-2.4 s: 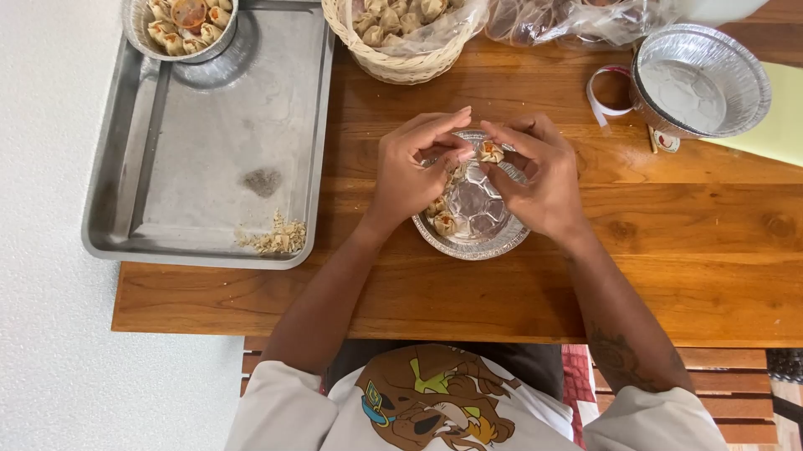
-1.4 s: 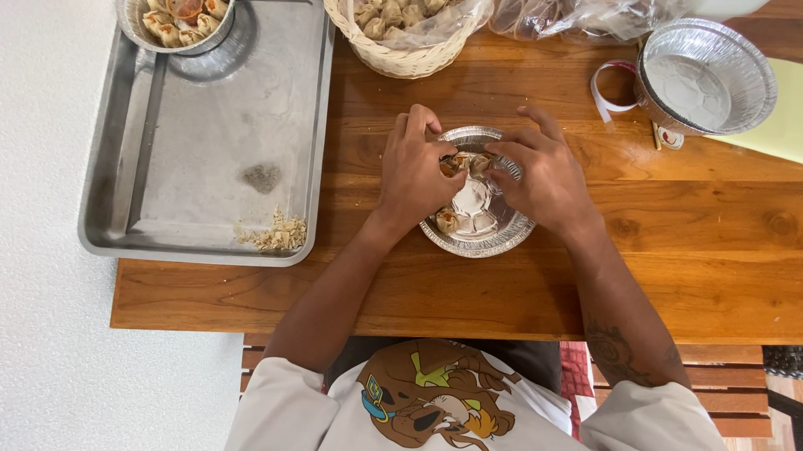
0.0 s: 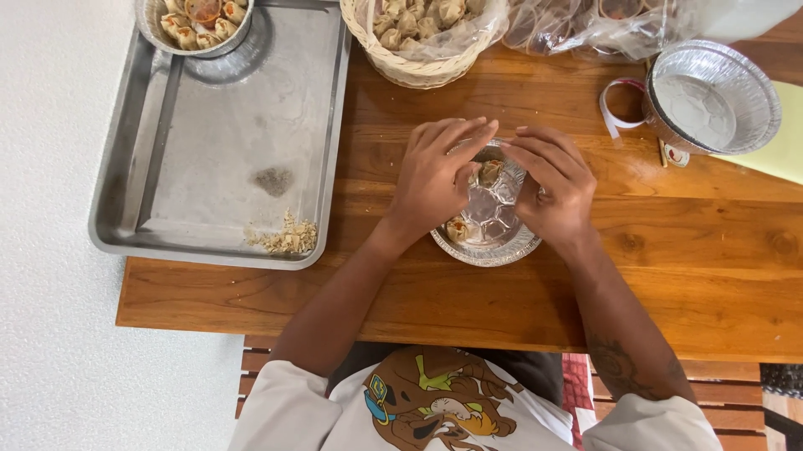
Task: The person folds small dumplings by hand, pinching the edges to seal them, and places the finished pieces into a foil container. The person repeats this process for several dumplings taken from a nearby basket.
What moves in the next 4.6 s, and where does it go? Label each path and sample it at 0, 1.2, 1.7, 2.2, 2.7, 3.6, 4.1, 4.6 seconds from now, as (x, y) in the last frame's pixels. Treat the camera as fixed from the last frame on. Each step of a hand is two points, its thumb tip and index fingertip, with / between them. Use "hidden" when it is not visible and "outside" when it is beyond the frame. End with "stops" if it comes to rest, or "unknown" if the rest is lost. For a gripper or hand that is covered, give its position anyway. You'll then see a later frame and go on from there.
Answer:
small pleated dumpling with orange topping: hidden hidden outside (506, 129) (511, 160) (506, 159) stops
left hand: (476, 163)/(497, 131) (475, 171)/(479, 165) (477, 162)/(484, 156) (484, 144)/(488, 116) (510, 170)/(510, 142) (499, 169)/(502, 136) (492, 157)/(492, 116) (497, 171)/(484, 148)
right hand: (537, 152)/(499, 150) outside outside (515, 148)/(519, 110) (501, 171)/(512, 140) (504, 169)/(523, 143) (500, 174)/(520, 142) (500, 170)/(511, 145)

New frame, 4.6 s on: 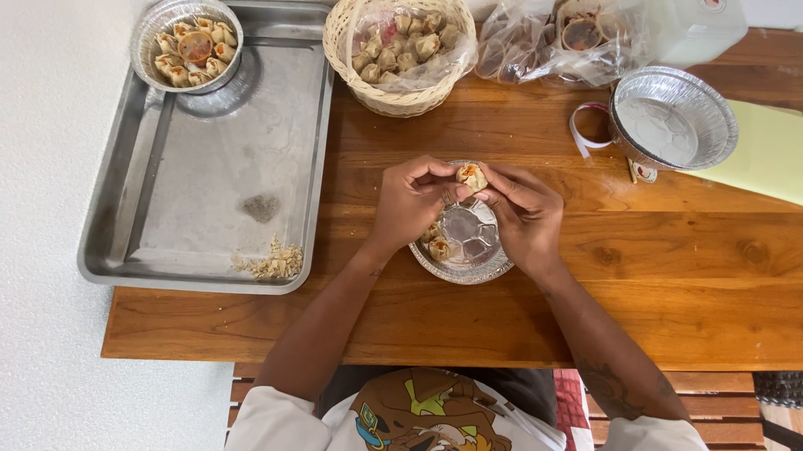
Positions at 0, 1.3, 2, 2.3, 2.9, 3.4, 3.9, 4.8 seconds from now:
left hand: (469, 190)/(456, 169) (473, 198)/(465, 165) (473, 193)/(464, 166) (477, 201)/(464, 165) (469, 192)/(461, 166) (473, 196)/(464, 169) (475, 197)/(471, 160) (468, 186)/(467, 156)

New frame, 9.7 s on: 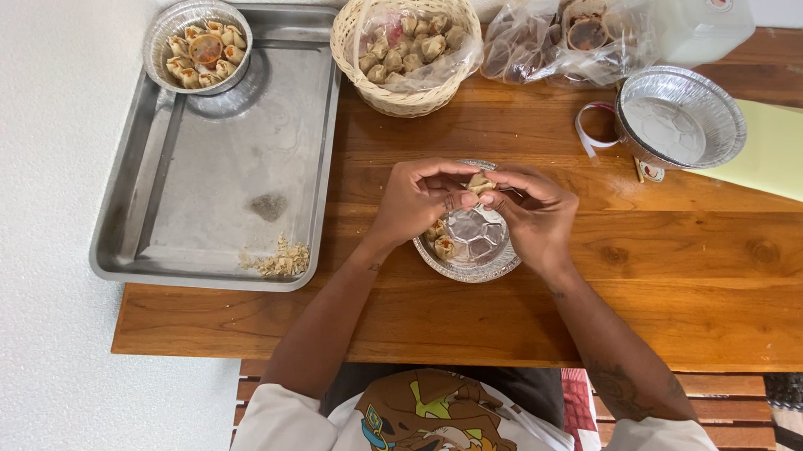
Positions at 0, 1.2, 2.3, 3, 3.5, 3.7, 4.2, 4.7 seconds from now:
left hand: (477, 197)/(475, 165) (473, 185)/(470, 159) (479, 195)/(472, 161) (481, 193)/(474, 158) (497, 431)/(499, 417) (512, 406)/(524, 395) (486, 180)/(488, 161) (471, 181)/(476, 160)
right hand: (480, 191)/(491, 167) (475, 191)/(486, 164) (486, 186)/(489, 168) (484, 185)/(486, 169) (498, 180)/(500, 165) (501, 178)/(508, 161) (486, 189)/(495, 170) (487, 188)/(494, 167)

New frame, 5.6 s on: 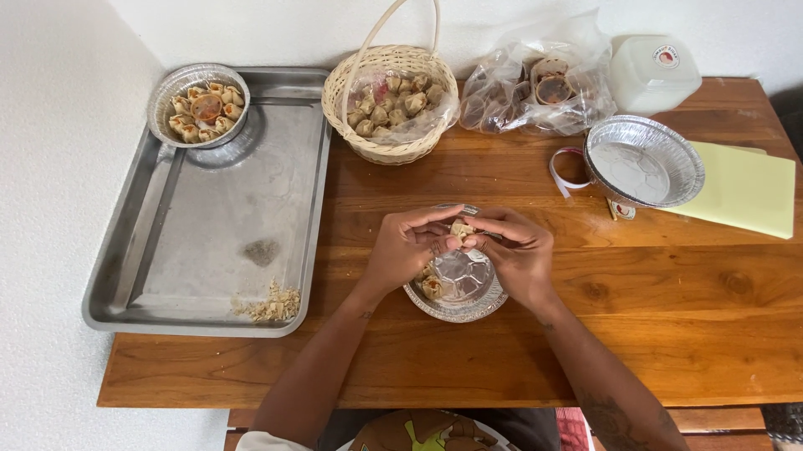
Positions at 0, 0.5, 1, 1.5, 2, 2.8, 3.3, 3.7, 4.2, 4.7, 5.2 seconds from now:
small pleated dumpling with orange topping: (462, 229) (453, 216) (461, 227) (460, 229) (461, 222) (457, 228) (449, 212) (466, 221) (460, 230) stops
left hand: (464, 243)/(461, 206) (454, 231)/(444, 198) (461, 238)/(456, 214) (459, 236)/(457, 214) (463, 235)/(458, 209) (458, 232)/(458, 220) (442, 221)/(441, 189) (471, 243)/(458, 191) (463, 238)/(461, 212) (457, 237)/(458, 203) (461, 244)/(458, 212)
right hand: (463, 237)/(472, 216) (468, 229)/(471, 203) (469, 231)/(471, 212) (469, 231)/(473, 218) (475, 224)/(475, 209) (454, 240)/(463, 229) (473, 225)/(478, 198) (473, 228)/(480, 206) (455, 240)/(467, 216) (456, 241)/(466, 224) (454, 240)/(464, 215)

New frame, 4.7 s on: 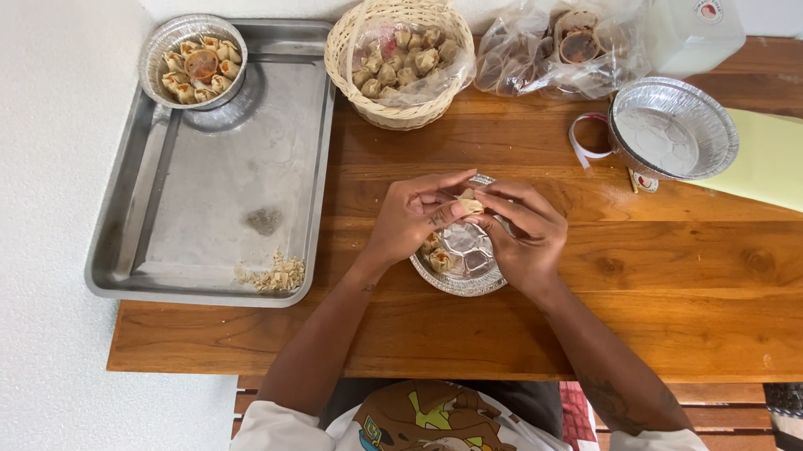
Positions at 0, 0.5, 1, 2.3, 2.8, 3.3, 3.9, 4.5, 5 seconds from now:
right hand: (468, 213)/(480, 194) (466, 212)/(478, 185) (467, 212)/(477, 189) (479, 204)/(489, 180) (484, 205)/(492, 180) (482, 201)/(489, 176) (473, 206)/(481, 184) (469, 209)/(481, 187) (476, 209)/(484, 183)

